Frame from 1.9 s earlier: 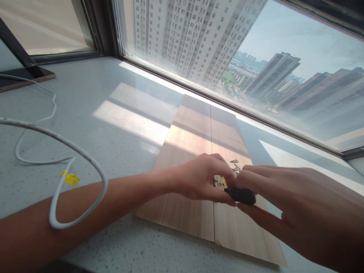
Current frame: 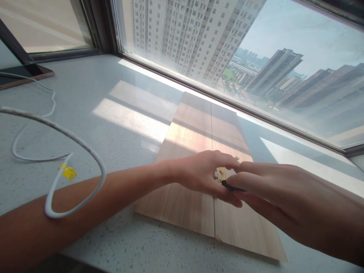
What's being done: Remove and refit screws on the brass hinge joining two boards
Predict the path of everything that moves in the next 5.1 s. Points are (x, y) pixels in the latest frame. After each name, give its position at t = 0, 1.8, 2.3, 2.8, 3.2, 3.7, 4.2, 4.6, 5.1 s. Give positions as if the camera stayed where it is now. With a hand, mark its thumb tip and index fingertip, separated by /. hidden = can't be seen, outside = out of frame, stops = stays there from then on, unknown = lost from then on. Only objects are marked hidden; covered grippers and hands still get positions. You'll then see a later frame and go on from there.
black-handled screwdriver: (227, 184) (231, 181) (232, 182) (227, 161) (182, 144) (178, 146) (180, 147) stops
left hand: (241, 207)/(240, 192) (243, 201)/(227, 183) (242, 202)/(231, 189) (253, 180)/(216, 165) (199, 141)/(175, 146) (194, 142)/(171, 146) (194, 146)/(171, 148) stops

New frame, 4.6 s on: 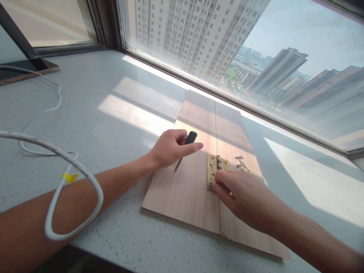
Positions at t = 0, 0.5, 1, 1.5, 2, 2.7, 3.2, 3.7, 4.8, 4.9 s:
small metal screw: (213, 184) (212, 185) (212, 186) (249, 168) (245, 164) hidden hidden hidden hidden hidden
right hand: (217, 183)/(227, 196) (217, 183)/(232, 192) (222, 189)/(223, 196) (251, 166)/(252, 168) (250, 162)/(250, 165) (247, 166)/(246, 162) (250, 174)/(245, 173) (242, 169)/(237, 158) (254, 165)/(253, 161) (258, 166)/(256, 162)

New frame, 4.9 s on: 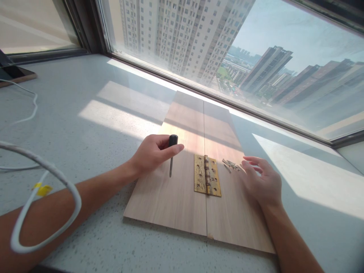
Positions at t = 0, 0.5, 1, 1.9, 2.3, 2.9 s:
black-handled screwdriver: (172, 150) (170, 143) (168, 139) stops
left hand: (183, 146)/(165, 155) (178, 139)/(167, 150) (174, 139)/(169, 140) (172, 139)/(170, 135) stops
right hand: (244, 162)/(243, 159) (245, 163)/(245, 159) (245, 164)/(244, 161) (248, 163)/(247, 162) stops

